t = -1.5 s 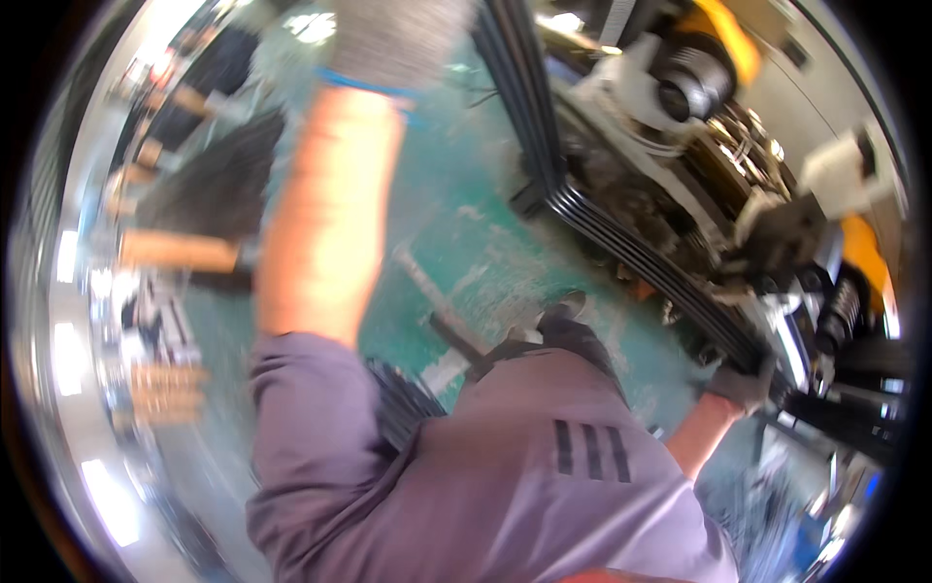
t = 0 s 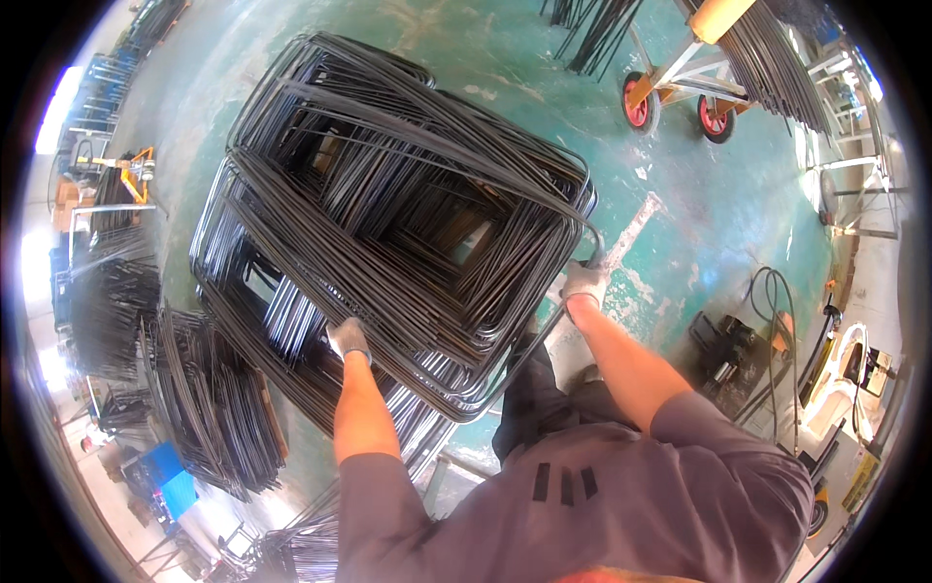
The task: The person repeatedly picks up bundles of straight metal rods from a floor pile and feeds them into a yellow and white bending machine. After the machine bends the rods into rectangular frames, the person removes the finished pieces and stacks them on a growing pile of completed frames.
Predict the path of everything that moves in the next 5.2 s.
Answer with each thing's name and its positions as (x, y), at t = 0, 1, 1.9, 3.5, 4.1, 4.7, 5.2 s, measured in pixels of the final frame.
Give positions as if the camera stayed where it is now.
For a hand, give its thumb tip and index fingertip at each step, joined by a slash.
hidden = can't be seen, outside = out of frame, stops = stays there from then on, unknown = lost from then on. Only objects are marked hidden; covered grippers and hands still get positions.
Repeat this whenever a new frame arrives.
bundle of dark metal rods: hidden hidden hidden (751, 131) (820, 335) (798, 454) (786, 473)
left hand: (351, 321)/(344, 309) (628, 182)/(621, 176) (704, 90)/(700, 93) (750, 72)/(753, 80) (870, 272)/(868, 279) (865, 350)/(858, 361) (865, 318)/(859, 333)
right hand: (574, 261)/(586, 261) (704, 73)/(731, 71) (741, 52)/(738, 59) (747, 376)/(751, 374) (743, 438)/(740, 437) (742, 526)/(737, 517) (718, 558)/(719, 548)

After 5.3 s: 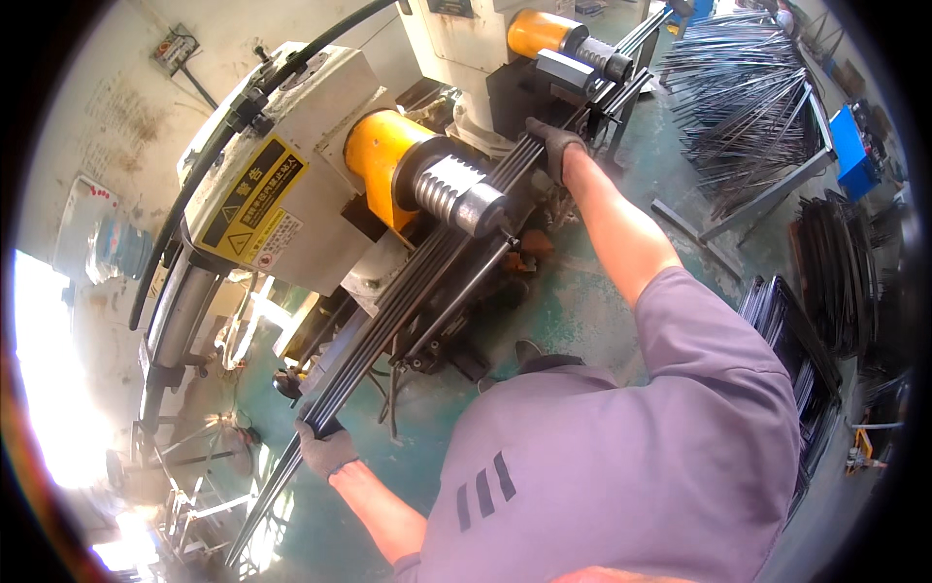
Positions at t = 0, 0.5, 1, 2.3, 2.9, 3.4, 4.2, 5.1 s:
bundle of dark metal rods: (449, 248) (447, 254) (445, 256) (448, 278) (518, 187) (518, 187) (518, 187) (523, 138)
left hand: (294, 424)/(300, 406) (305, 388)/(310, 370) (324, 369)/(326, 353) (242, 519)/(243, 508) (258, 534)/(263, 521) (414, 411)/(420, 405) (427, 360)/(420, 351) (270, 403)/(273, 394)
right hand: (525, 125)/(523, 137) (527, 127)/(528, 135) (499, 163)/(501, 167) (648, 323)/(643, 311) (574, 284)/(578, 297) (567, 247)/(580, 258) (589, 238)/(589, 244) (528, 116)/(521, 117)

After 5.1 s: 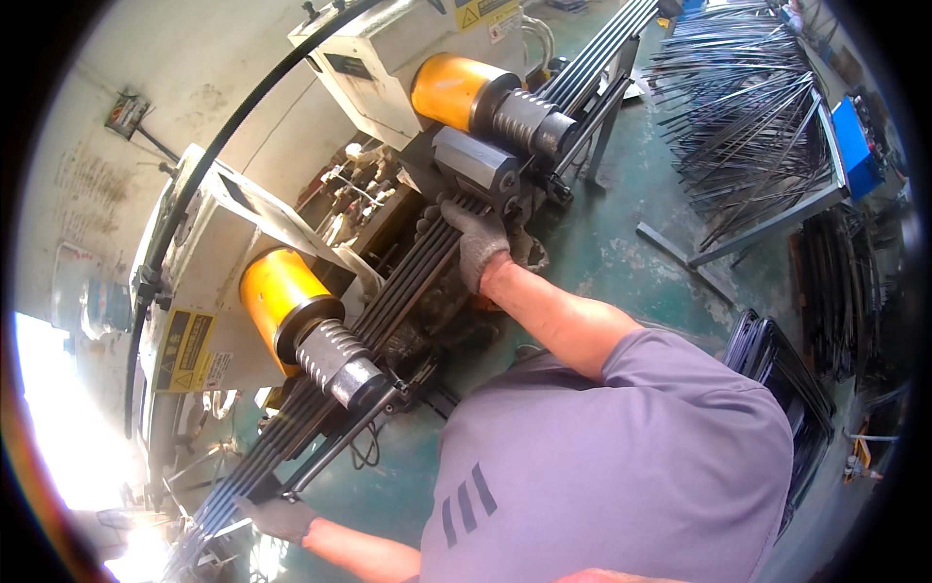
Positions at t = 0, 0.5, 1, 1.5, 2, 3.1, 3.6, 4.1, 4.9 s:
bundle of dark metal rods: (415, 267) (418, 272) (415, 276) (427, 266) (422, 275) (429, 276) (427, 267) (423, 269) (580, 384)
left hand: (238, 497)/(241, 482) (126, 484)/(127, 462) (89, 332)/(83, 313) (92, 302)/(75, 276) (51, 285)/(52, 270) (108, 367)/(97, 342) (113, 380)/(102, 358) (122, 377)/(118, 373) outside
right hand: (445, 203)/(441, 201) (441, 207)/(437, 205) (438, 210)/(435, 201) (438, 209)/(438, 202) (435, 211)/(435, 204) (441, 229)/(439, 221) (446, 233)/(442, 228) (446, 238)/(451, 222) (544, 261)/(537, 253)

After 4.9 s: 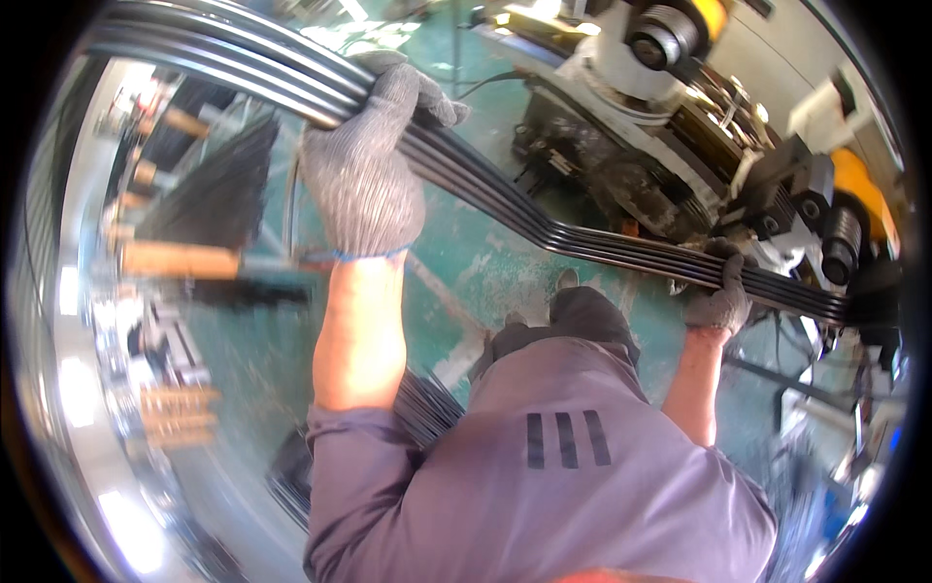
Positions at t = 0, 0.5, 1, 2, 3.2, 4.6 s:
bundle of dark metal rods: (677, 262) (612, 363) (530, 475) (567, 476) hidden hidden
left hand: (408, 79)/(419, 82) (356, 443)/(352, 446) (451, 566)/(452, 567) (531, 563)/(530, 565) (434, 425)/(430, 425) (282, 265)/(285, 266)
right hand: (737, 258)/(741, 253) (635, 169)/(639, 197) (485, 432)/(496, 428) (548, 467)/(553, 455) (386, 283)/(389, 262) (255, 230)/(267, 229)

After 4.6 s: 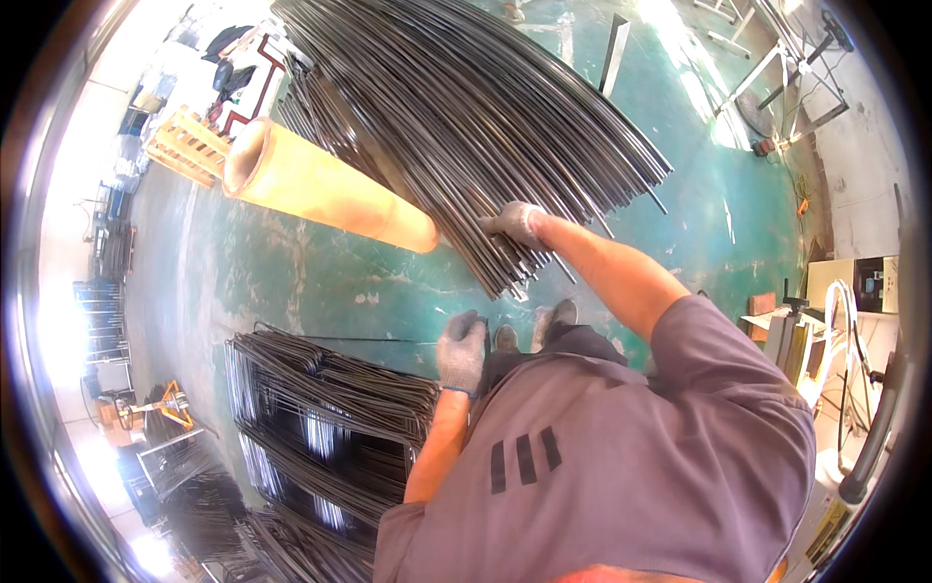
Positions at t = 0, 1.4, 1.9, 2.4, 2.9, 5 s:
bundle of dark metal rods: hidden (612, 455) (685, 512) (730, 526) (710, 566) (853, 480)
left hand: (475, 323)/(472, 314) (630, 285)/(636, 287) (810, 401)/(809, 401) (810, 398)/(801, 412) (811, 391)/(805, 396) (796, 146)/(798, 158)
right hand: (480, 226)/(494, 242) (616, 563)/(618, 561) outside outside/(693, 574) outside/(687, 577) (556, 520)/(555, 520)

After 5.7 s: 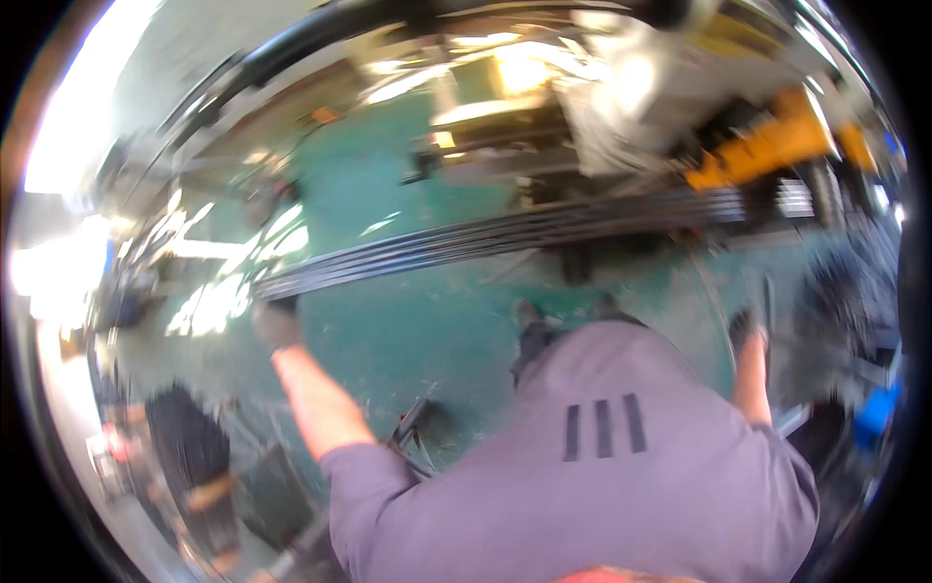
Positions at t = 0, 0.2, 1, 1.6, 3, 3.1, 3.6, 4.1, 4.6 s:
bundle of dark metal rods: (706, 207) (788, 208) (818, 199) (818, 199) (851, 216) (855, 218) (857, 220) (844, 208) (846, 210)
left hand: (291, 282)/(275, 273) (248, 288)/(261, 272) (585, 291)/(584, 279) (603, 257)/(601, 251) (756, 51)/(679, 24) (816, 43)/outside unknown
right hand: (726, 324)/(728, 321) (737, 315)/(733, 326) (739, 271)/(737, 280) (729, 336)/(731, 343) (810, 164)/(806, 165) stops

